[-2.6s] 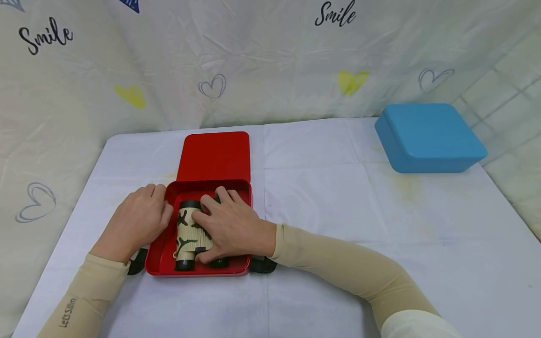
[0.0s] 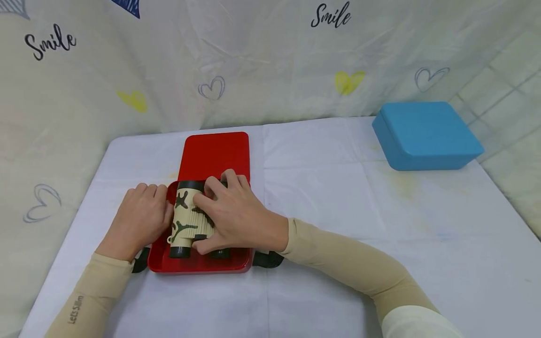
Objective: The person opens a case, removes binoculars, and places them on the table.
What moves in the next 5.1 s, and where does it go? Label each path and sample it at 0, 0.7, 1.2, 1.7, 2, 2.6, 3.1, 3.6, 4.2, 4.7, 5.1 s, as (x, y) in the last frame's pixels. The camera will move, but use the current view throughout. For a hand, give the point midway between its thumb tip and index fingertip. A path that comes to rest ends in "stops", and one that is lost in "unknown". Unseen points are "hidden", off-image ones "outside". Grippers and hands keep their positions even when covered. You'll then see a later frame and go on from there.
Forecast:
camouflage binoculars: (203, 219) (201, 216) (205, 216) (217, 214) (228, 211) (250, 208) (270, 207) (276, 207) (278, 205) stops
right hand: (205, 226) (201, 221) (207, 221) (221, 220) (230, 217) (253, 216) (272, 214) (279, 215) (282, 214) stops

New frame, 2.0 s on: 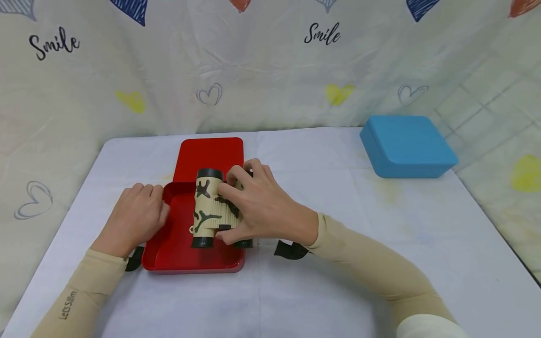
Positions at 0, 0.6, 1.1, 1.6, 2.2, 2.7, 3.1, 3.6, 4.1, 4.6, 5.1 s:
camouflage binoculars: (225, 208) (245, 207) (263, 206) (269, 207) (271, 206) (272, 208) (274, 207) (273, 212) (272, 218) stops
right hand: (227, 215) (248, 215) (266, 214) (272, 215) (275, 215) (276, 215) (277, 214) (277, 220) (275, 225) stops

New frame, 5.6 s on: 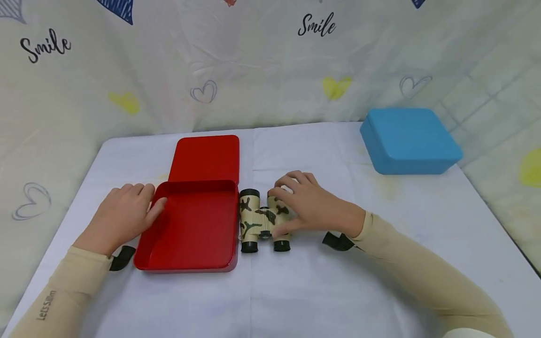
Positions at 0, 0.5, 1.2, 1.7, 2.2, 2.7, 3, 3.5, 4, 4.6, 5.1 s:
left hand: (158, 204) (169, 171) (216, 122) (259, 110) (304, 114) (321, 127) (329, 130) (346, 138) (364, 143) (376, 147) (380, 152)
right hand: (279, 216) (328, 178) (391, 140) (415, 131) (433, 132) (446, 134) (448, 134) (450, 132) (450, 133) (445, 140) (443, 148)

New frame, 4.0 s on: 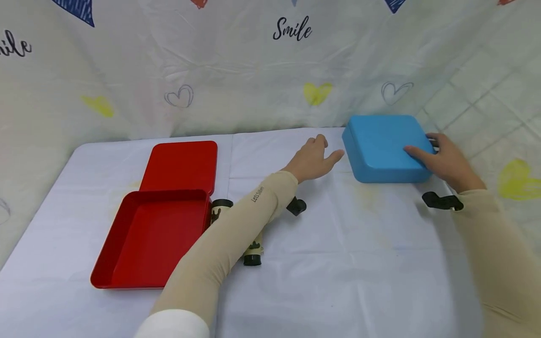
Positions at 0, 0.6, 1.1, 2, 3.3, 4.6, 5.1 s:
blue box: (389, 147) (384, 152) (381, 156) (374, 165) (358, 178) (343, 193) (336, 200)
left hand: (342, 149) (355, 153) (358, 158) (348, 163) (334, 183) (317, 199) (312, 206)
right hand: (429, 139) (424, 146) (422, 155) (422, 169) (407, 184) (393, 199) (389, 204)

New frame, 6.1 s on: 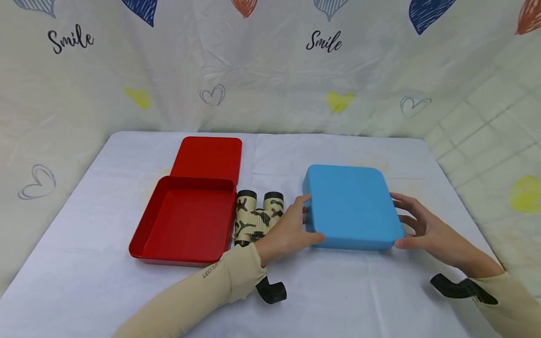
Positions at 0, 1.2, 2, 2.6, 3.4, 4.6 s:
blue box: (352, 205) (348, 212) (348, 213) (347, 218) stops
left hand: (326, 214) (321, 222) (319, 217) (316, 224) (311, 206) (311, 199)
right hand: (400, 217) (397, 224) (394, 213) (394, 219) (389, 196) (389, 197)

